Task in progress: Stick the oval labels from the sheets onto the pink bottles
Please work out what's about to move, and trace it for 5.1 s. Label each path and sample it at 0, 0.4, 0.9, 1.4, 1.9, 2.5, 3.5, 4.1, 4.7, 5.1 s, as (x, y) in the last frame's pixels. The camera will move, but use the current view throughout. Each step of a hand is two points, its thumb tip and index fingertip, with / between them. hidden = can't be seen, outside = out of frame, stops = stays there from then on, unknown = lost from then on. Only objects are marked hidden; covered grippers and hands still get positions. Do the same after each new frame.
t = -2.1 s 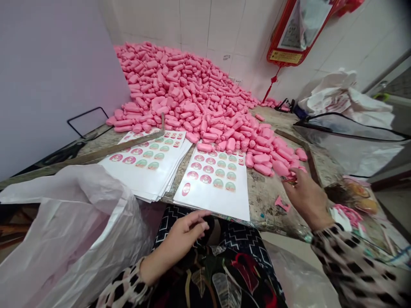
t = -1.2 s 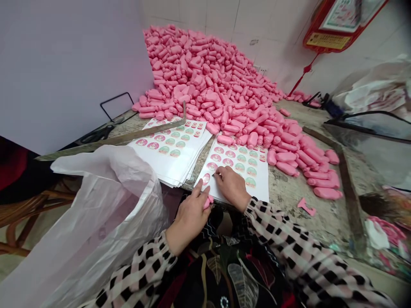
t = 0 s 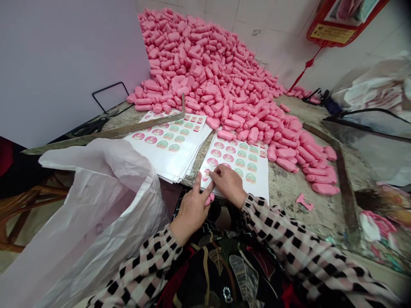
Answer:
pink bottle: (209, 198) (209, 199) (197, 199) (213, 197) (213, 198) (222, 203) hidden hidden hidden hidden
pink bottle: (286, 164) (286, 164) (286, 164) (286, 164) (286, 164) (286, 164) (286, 164) (286, 170) (222, 232) (213, 225)
pink oval label: (205, 175) (205, 174) (222, 176) (216, 197) (214, 200) (223, 206) hidden hidden hidden hidden
left hand: (208, 199)/(214, 181) (208, 199)/(214, 182) (208, 196)/(206, 183) (205, 174)/(223, 182) (208, 174)/(223, 184) (216, 180)/(227, 182) (257, 219)/(255, 212) (240, 213)/(241, 204) (243, 228)/(244, 214) (231, 220)/(227, 214)
right hand: (212, 173)/(216, 177) (210, 169)/(214, 173) (228, 174)/(232, 178) (225, 192)/(229, 195) (222, 195)/(226, 198) (228, 193)/(226, 196) (306, 251)/(299, 245) (291, 181)/(291, 172) (239, 215)/(231, 207) (252, 194)/(248, 194)

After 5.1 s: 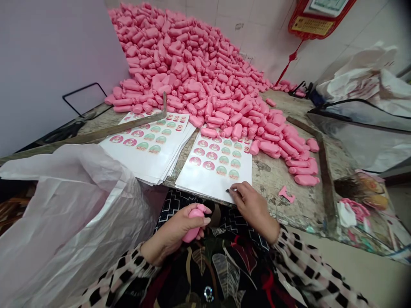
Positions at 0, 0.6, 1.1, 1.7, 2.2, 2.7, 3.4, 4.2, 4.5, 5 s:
pink bottle: (194, 224) (196, 216) (204, 209) (206, 180) (209, 127) (95, 230) (131, 179) (150, 221) (165, 236) (210, 214)
white label sheet: (216, 167) (216, 167) (218, 165) (224, 160) (254, 137) (202, 198) (166, 147) (146, 145) stops
left hand: (210, 219)/(209, 212) (209, 210)/(210, 203) (218, 211)/(218, 189) (222, 171)/(217, 165) (238, 118)/(230, 112) (140, 234)/(155, 198) (146, 162)/(148, 157) (169, 231)/(175, 198) (186, 250)/(191, 211) (222, 225)/(215, 219)
right hand: (233, 191)/(231, 191) (223, 191)/(223, 192) (223, 186)/(226, 188) (255, 170)/(257, 168) unknown

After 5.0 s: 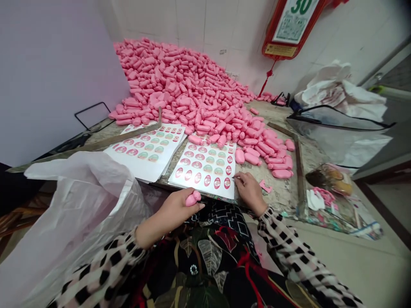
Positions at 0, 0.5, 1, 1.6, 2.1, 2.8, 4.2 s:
pink bottle: (193, 198) (221, 198) (222, 199) (223, 199) (228, 167) stops
pink oval label: (230, 159) (230, 159) (230, 159) (230, 159) (230, 159) (230, 159) (234, 150)
left hand: (202, 206)/(198, 204) (221, 204)/(228, 189) (220, 203)/(229, 189) (219, 202)/(227, 190) (229, 172)/(231, 163) stops
right hand: (236, 179)/(234, 177) (236, 182)/(234, 181) (236, 182)/(234, 181) (235, 162)/(234, 160) (237, 155)/(236, 156) (236, 156)/(235, 158) (238, 148)/(241, 153)

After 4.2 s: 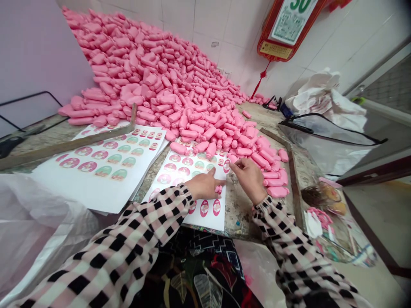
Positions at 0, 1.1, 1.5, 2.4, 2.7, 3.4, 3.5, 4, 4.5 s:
pink bottle: (218, 189) (198, 199) (199, 202) (220, 221) (262, 260) hidden hidden hidden hidden
pink bottle: (249, 178) (249, 178) (249, 178) (249, 178) (249, 178) (250, 177) (247, 173) (232, 196) (204, 216)
pink oval label: (227, 166) (200, 200) (201, 202) (221, 227) hidden hidden hidden hidden hidden
left hand: (222, 197)/(226, 184) (192, 176)/(212, 183) (194, 178)/(213, 183) (226, 240)/(229, 201) (225, 239)/(233, 209) (232, 242)/(238, 219) (228, 239)/(234, 217) (215, 206)/(224, 211) (213, 218)/(212, 203)
right hand: (231, 165)/(234, 169) (204, 198)/(210, 202) (206, 200)/(212, 203) (227, 218)/(224, 213) (261, 263)/(263, 261) (255, 190)/(253, 185) (250, 180)/(250, 175) (241, 205)/(234, 192) (230, 190)/(227, 190)

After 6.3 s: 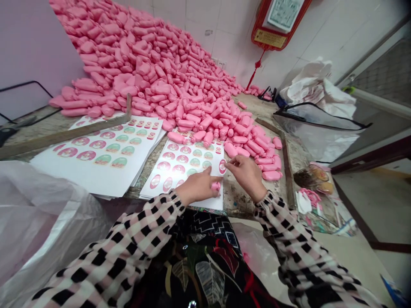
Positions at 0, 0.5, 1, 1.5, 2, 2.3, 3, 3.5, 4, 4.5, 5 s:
pink bottle: (216, 187) (199, 185) (196, 188) (198, 189) (198, 192) (198, 193) (214, 203) (262, 239) hidden hidden hidden
pink bottle: (231, 150) (231, 150) (231, 150) (231, 150) (231, 150) (231, 150) (231, 150) (231, 150) (231, 150) (227, 148) (222, 155)
pink oval label: (223, 166) (204, 186) (200, 186) (201, 187) (201, 192) (201, 191) (211, 204) (261, 245) hidden hidden hidden
left hand: (221, 195)/(222, 182) (193, 164)/(208, 171) (193, 165)/(209, 171) (194, 166)/(210, 172) (199, 170)/(214, 176) (209, 203)/(210, 182) (215, 186)/(223, 181) (234, 221)/(234, 199) (235, 221)/(237, 206) (223, 208)/(224, 197) (209, 187)/(209, 177)
right hand: (226, 164)/(231, 168) (211, 184)/(214, 186) (207, 185)/(210, 187) (206, 186)/(210, 189) (208, 189)/(211, 192) (214, 191)/(214, 192) (220, 188)/(218, 197) (260, 237)/(257, 233) (250, 203)/(247, 204) (227, 152)/(230, 151) (220, 161)/(223, 161)

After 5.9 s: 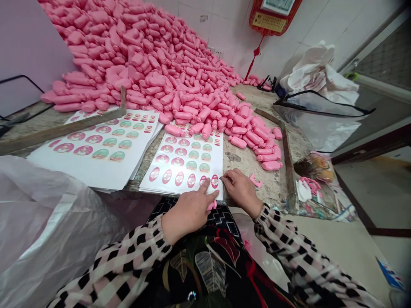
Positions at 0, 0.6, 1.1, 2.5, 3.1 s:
pink bottle: (212, 204) (215, 206) (214, 205) (196, 187) (196, 188)
pink oval label: (215, 181) (215, 181) (215, 182) (198, 187) (197, 189)
left hand: (207, 209)/(218, 192) (211, 209)/(221, 191) (211, 208)/(222, 189) (188, 163)/(209, 168) (189, 164)/(209, 169)
right hand: (224, 178)/(224, 180) (221, 180)/(223, 183) (219, 179)/(223, 182) (206, 186)/(212, 187) (209, 187)/(215, 185)

